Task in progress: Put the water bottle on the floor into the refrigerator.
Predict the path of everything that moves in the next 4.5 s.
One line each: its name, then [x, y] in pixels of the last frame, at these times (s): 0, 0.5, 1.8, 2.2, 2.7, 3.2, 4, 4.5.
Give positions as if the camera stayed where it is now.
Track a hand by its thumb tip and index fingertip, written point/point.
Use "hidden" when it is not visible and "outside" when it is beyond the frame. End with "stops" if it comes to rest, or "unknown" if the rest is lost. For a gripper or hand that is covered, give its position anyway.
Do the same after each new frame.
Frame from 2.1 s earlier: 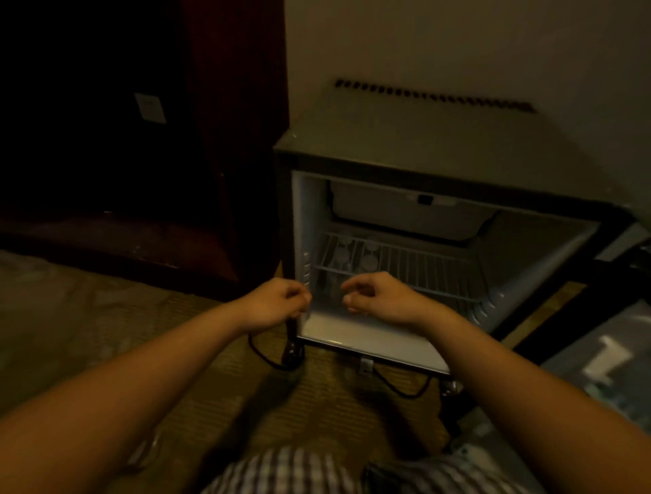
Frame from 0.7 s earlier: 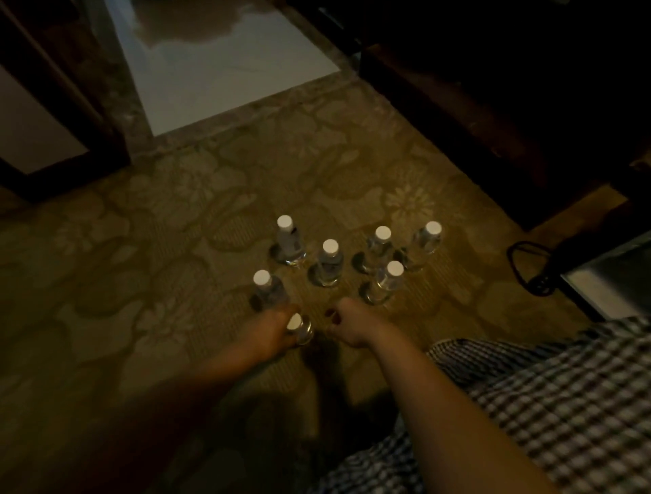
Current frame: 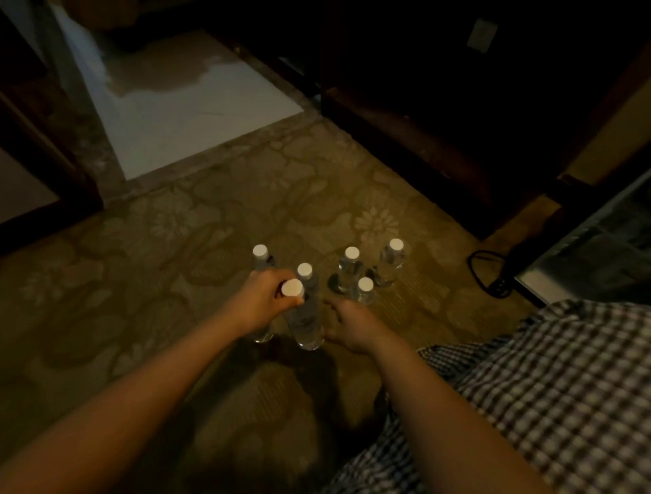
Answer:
clear water bottle with white cap: [303, 318] [396, 259] outside outside outside outside outside outside
left hand: [301, 300]/[305, 291] [420, 235]/[423, 216] outside outside outside [626, 315]/[641, 309] [603, 322]/[605, 307] [607, 322]/[602, 314]
right hand: [320, 330]/[317, 300] [384, 280]/[395, 225] outside [648, 316]/outside [642, 311]/outside [626, 327]/[645, 323] [635, 317]/[626, 320] [636, 316]/[635, 317]

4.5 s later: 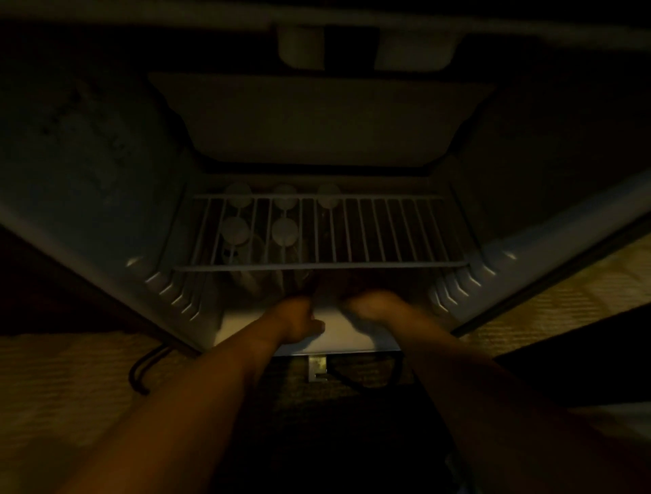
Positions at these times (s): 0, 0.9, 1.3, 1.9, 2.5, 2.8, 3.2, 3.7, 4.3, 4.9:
clear water bottle with white cap: outside outside outside outside outside outside hidden hidden [451, 351] [356, 340]

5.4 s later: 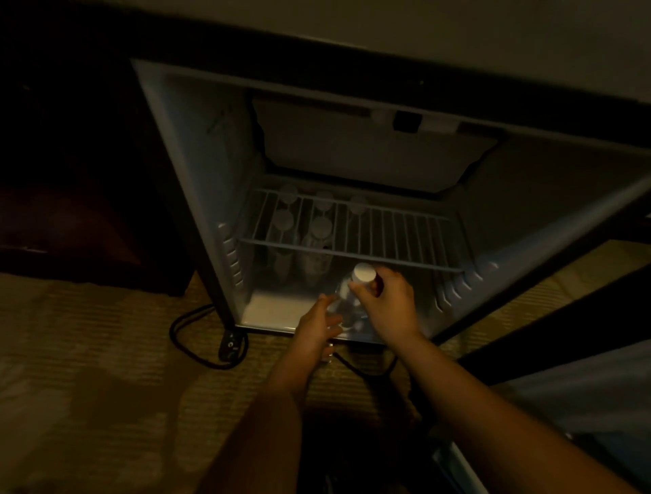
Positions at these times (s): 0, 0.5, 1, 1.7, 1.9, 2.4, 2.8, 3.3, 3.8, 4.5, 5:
clear water bottle with white cap: [354, 298] [354, 283] [353, 257] stops
left hand: [326, 294]/[340, 296] [326, 296]/[341, 299] [330, 275]/[346, 277] [325, 293]/[333, 304] [311, 286]/[308, 295] outside unknown
right hand: [349, 281]/[356, 273] [349, 299]/[351, 290] [347, 287]/[348, 274] [362, 297]/[360, 296] [352, 283]/[349, 278] unknown

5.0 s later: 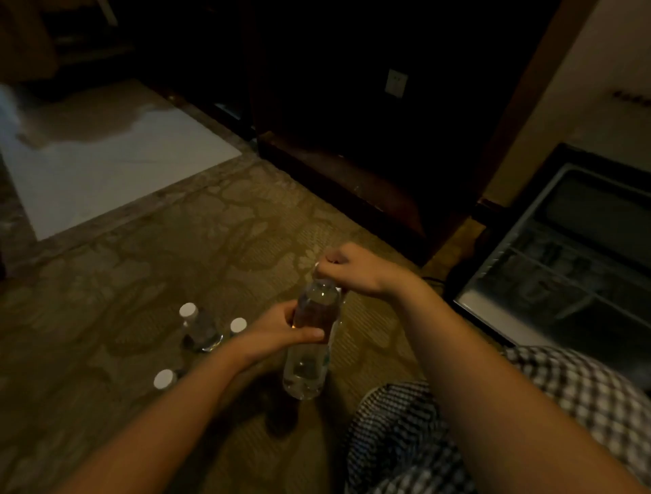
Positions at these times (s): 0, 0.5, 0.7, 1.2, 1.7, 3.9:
clear water bottle with white cap: [312, 336] [443, 260] [562, 232] outside outside [603, 312]
left hand: [323, 334]/[324, 315] [469, 279]/[462, 243] [609, 262]/[572, 213] outside outside/[645, 330] [577, 338]/[574, 332]
right hand: [310, 270]/[322, 281] [453, 191]/[464, 198] [590, 155]/[600, 153] outside outside [601, 343]/[592, 341]

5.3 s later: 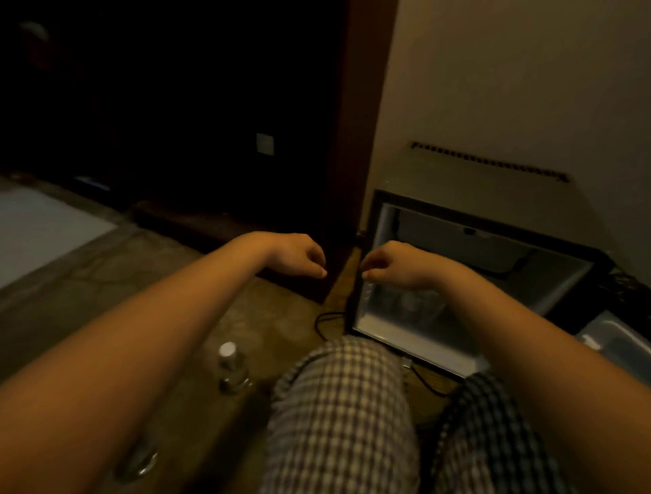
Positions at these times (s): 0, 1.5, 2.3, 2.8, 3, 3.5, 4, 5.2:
clear water bottle with white cap: hidden [65, 448] [152, 306] [442, 245] [501, 257] [495, 289] [463, 297] [466, 288]
left hand: [328, 273]/[327, 265] [118, 429]/[120, 421] [204, 265]/[208, 240] [454, 228]/[451, 207] [502, 248]/[503, 232] [487, 299]/[488, 291] [437, 316]/[438, 325] [440, 329]/[445, 330]
right hand: [361, 273]/[357, 269] [162, 439]/[173, 411] [194, 311]/[194, 246] [414, 268]/[425, 215] [454, 282]/[474, 236] [459, 322]/[469, 298] [440, 335]/[458, 319] [456, 330]/[453, 332]

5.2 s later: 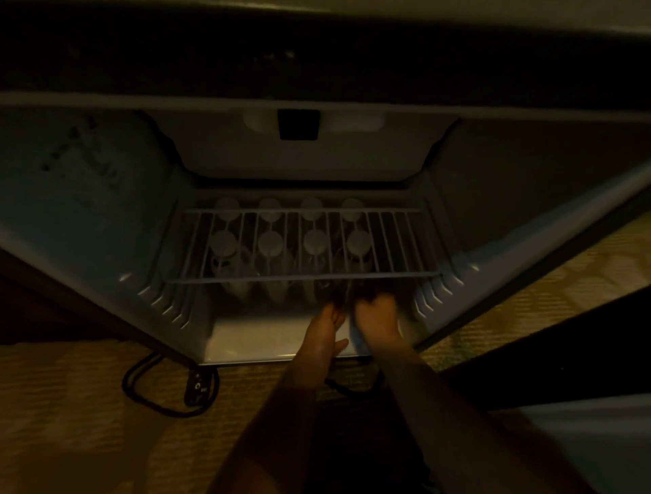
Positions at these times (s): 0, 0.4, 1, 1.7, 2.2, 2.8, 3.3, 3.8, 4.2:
left hand: [337, 305]/[346, 298] [330, 305]/[343, 321] [244, 330]/[256, 372] unknown
right hand: [361, 298]/[358, 298] [358, 307]/[354, 303] [311, 307]/[299, 306] unknown

